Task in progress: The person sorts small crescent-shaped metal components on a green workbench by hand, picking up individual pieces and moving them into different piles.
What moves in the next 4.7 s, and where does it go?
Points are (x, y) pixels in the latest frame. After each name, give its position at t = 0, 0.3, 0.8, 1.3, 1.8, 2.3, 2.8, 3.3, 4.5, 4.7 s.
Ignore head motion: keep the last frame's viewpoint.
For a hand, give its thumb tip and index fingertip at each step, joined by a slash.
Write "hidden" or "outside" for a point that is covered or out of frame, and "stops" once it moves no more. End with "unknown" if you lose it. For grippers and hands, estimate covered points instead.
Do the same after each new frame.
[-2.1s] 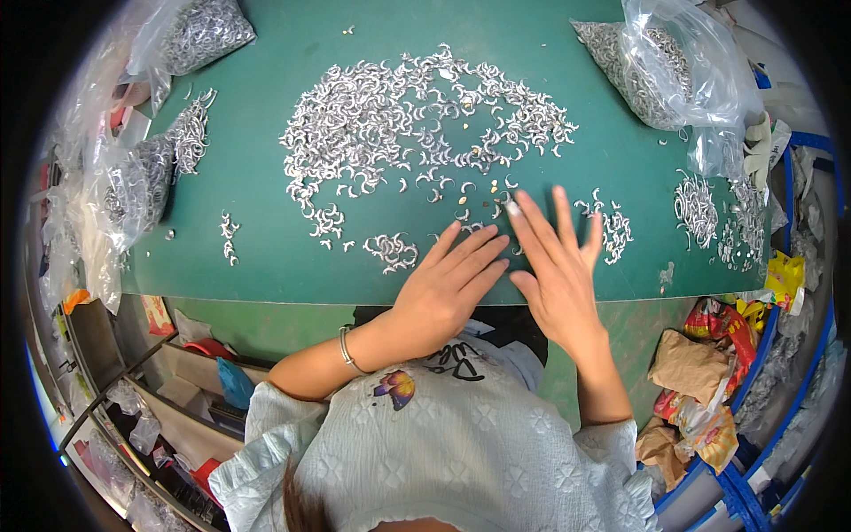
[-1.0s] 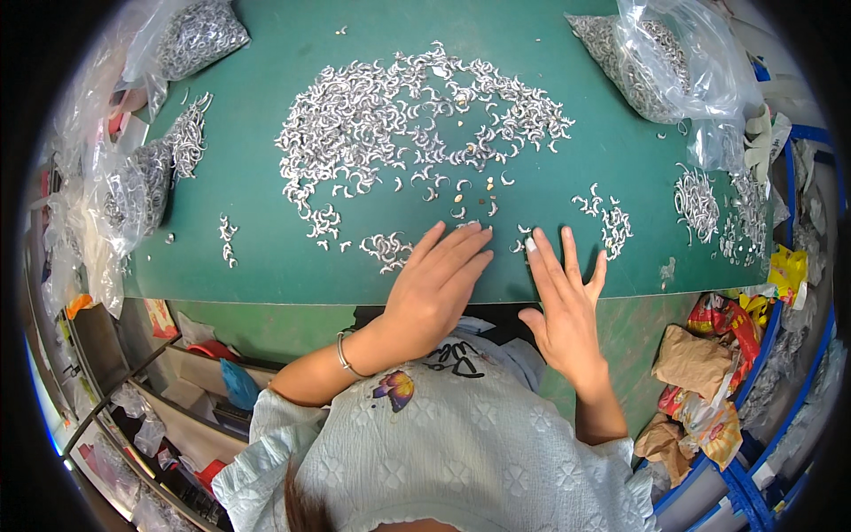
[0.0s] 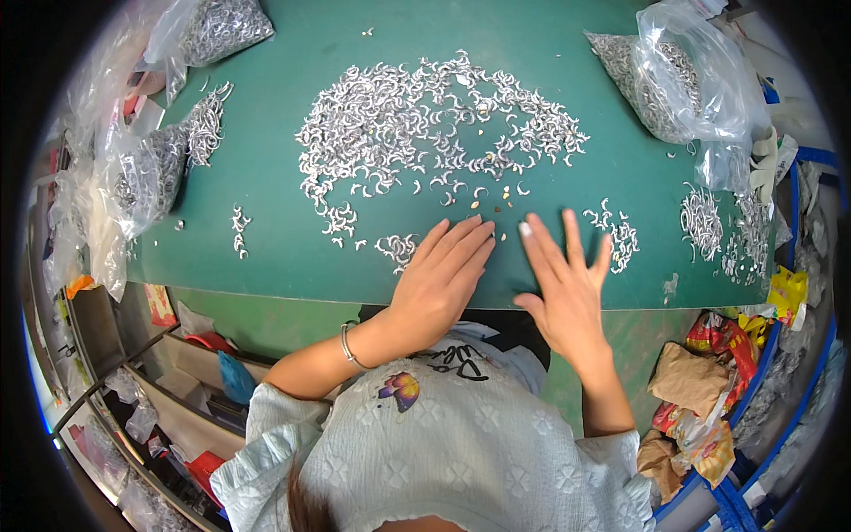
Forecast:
left hand: (470, 280)/(488, 247) (459, 287)/(473, 258) (459, 283)/(468, 259) (460, 300)/(475, 278) (467, 294)/(481, 276) (452, 272)/(459, 251) (460, 268)/(473, 242) (483, 254)/(495, 213) (534, 247)/(541, 239) (514, 266)/(520, 257)
right hand: (513, 299)/(526, 229) (504, 308)/(519, 236) (478, 349)/(479, 285) (496, 318)/(496, 247) (533, 282)/(562, 221) (485, 295)/(482, 231) (542, 295)/(563, 240) (593, 266)/(613, 216) (591, 263)/(598, 250) (582, 254)/(589, 246)

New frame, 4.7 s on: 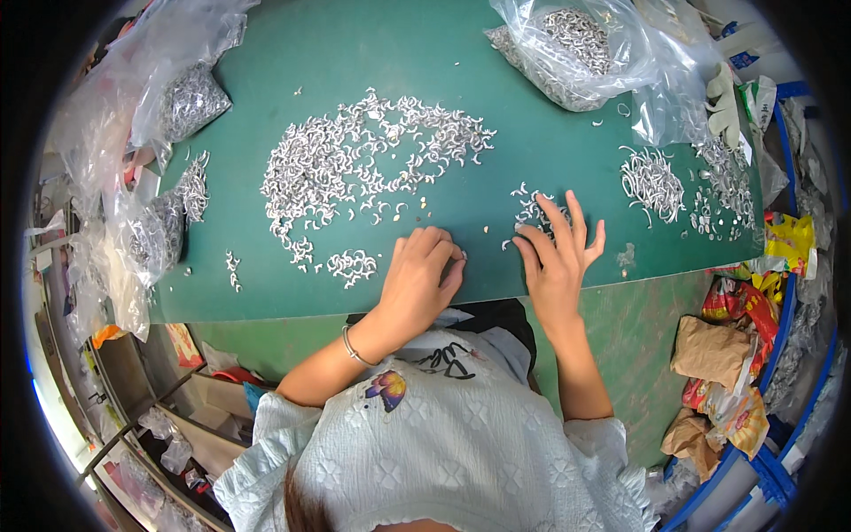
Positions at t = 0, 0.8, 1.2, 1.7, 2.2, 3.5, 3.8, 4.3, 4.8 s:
crescent metal piece: hidden hidden hidden hidden hidden hidden hidden (411, 276) (541, 226)
left hand: (455, 265)/(456, 257) (400, 276)/(399, 267) (364, 285)/(355, 261) (360, 298)/(353, 278) (372, 295)/(368, 276) (362, 296)/(351, 290) (358, 296)/(349, 284) (410, 296)/(407, 285) (351, 273)/(349, 256)
right hand: (523, 243)/(525, 234) (466, 255)/(465, 251) (415, 280)/(409, 260) (411, 301)/(399, 274) (406, 302)/(397, 273) (555, 235)/(563, 226) (482, 255)/(478, 238) (420, 297)/(413, 277) (543, 239)/(542, 225)

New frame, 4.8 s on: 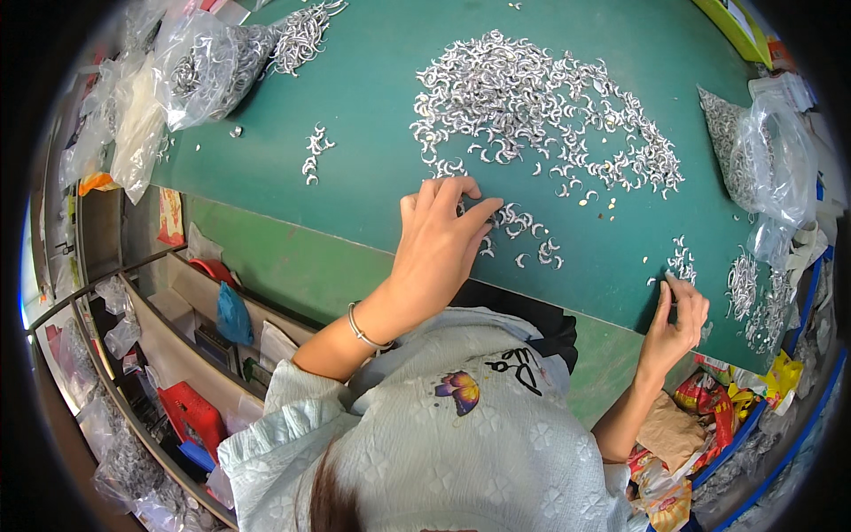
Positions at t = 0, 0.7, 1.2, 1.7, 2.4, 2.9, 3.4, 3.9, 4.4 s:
small bunch of crescent metal pieces: (519, 229) (519, 229) (519, 229) (518, 235) (512, 234) (409, 192) (323, 164) (302, 139) (302, 139)
left hand: (481, 229)/(494, 209) (536, 271)/(557, 234) (493, 245)/(510, 226) (441, 233)/(451, 202) (476, 232)/(482, 213) (343, 203)/(336, 197) (307, 199)/(297, 194) (374, 228)/(363, 221) (363, 187)/(352, 179)
right hand: (662, 286)/(670, 275) (591, 275)/(596, 264) (577, 275)/(594, 246) (521, 273)/(536, 213) (506, 281)/(525, 210) (442, 270)/(427, 202) (323, 187)/(321, 128) (431, 187)/(419, 137) (473, 136)/(470, 94)

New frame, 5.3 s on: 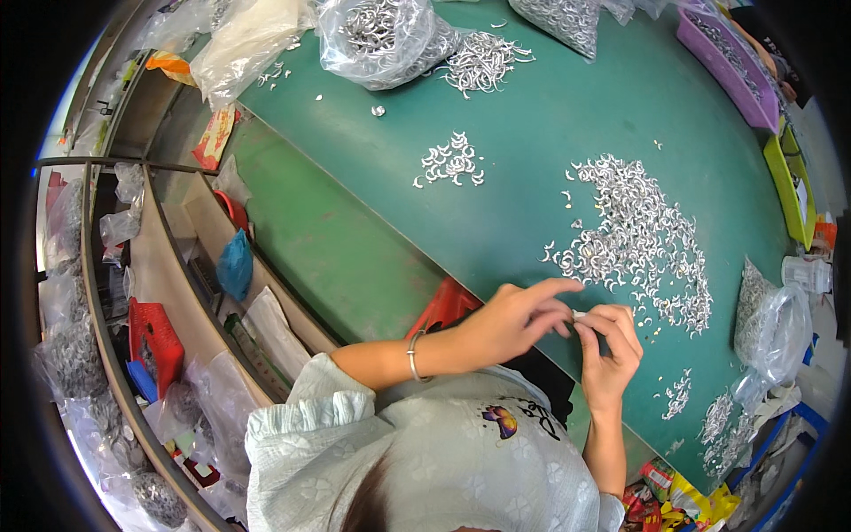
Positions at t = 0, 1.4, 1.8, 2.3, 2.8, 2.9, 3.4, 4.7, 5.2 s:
crescent metal piece: (573, 318) (608, 343) (681, 387) hidden hidden hidden hidden hidden hidden
left hand: (554, 309)/(569, 281) (596, 352)/(609, 341) (560, 307)/(583, 293) (575, 269)/(612, 232) (646, 352)/(663, 352) (664, 373)/(675, 372) (672, 377)/(674, 375) (557, 249)/(606, 237) (560, 349)/(596, 335)
right hand: (578, 325)/(585, 316) (615, 345)/(620, 341) (678, 393)/(685, 389) (681, 405)/(694, 388) (683, 395)/(693, 387) (685, 395)/(694, 388) (689, 397)/(695, 390) (589, 373)/(618, 331) (591, 388)/(628, 348)

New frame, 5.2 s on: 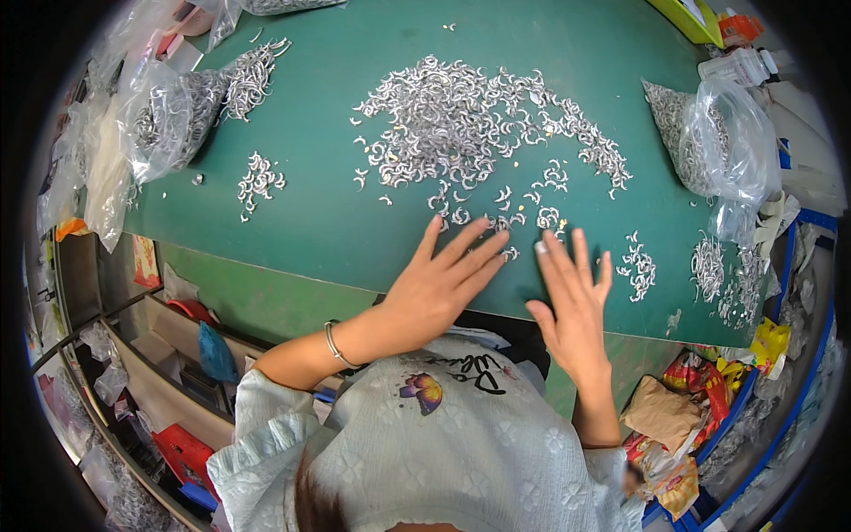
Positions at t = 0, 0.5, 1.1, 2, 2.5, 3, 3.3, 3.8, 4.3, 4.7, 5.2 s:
left hand: (461, 285)/(491, 252) (475, 285)/(500, 257) (493, 282)/(514, 260) (482, 282)/(499, 264) (469, 274)/(484, 255) (470, 261)/(488, 234) (483, 265)/(502, 228) (483, 278)/(506, 248) (500, 282)/(520, 252) (501, 274)/(522, 247) (495, 281)/(515, 263)
right hand: (526, 307)/(541, 247) (530, 324)/(549, 272) (528, 313)/(551, 261) (522, 297)/(541, 242) (512, 310)/(530, 249) (515, 343)/(544, 275) (540, 324)/(581, 264) (532, 315)/(562, 252) (551, 309)/(571, 257) (526, 309)/(546, 254) (511, 343)/(526, 286)

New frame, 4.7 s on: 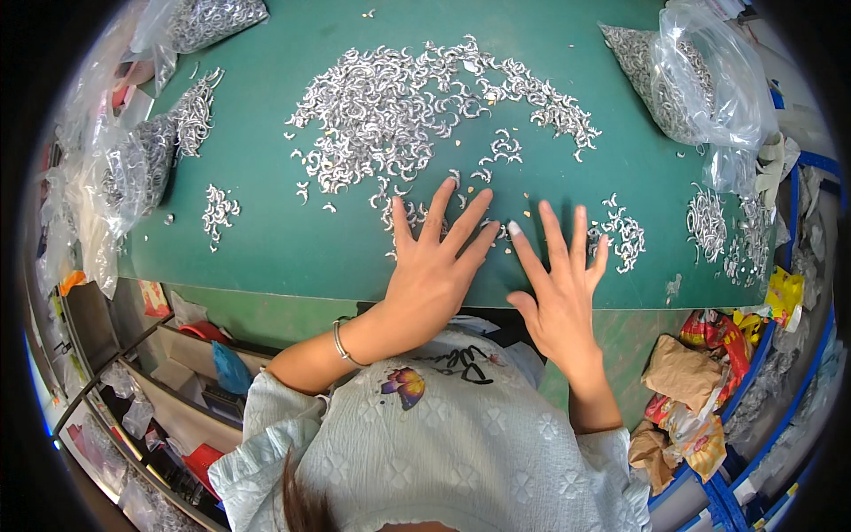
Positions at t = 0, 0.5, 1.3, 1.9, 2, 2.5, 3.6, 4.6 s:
left hand: (468, 261)/(486, 229) (462, 270)/(478, 248) (453, 272)/(467, 245) (462, 286)/(478, 260) (463, 285)/(480, 261) (462, 258)/(477, 221) (442, 275)/(450, 246) (430, 285)/(437, 265)
right hand: (503, 294)/(513, 232) (491, 331)/(496, 271) (498, 301)/(503, 227) (504, 294)/(507, 220) (476, 265)/(473, 190) (516, 267)/(527, 206) (503, 306)/(514, 234) (477, 318)/(466, 261)

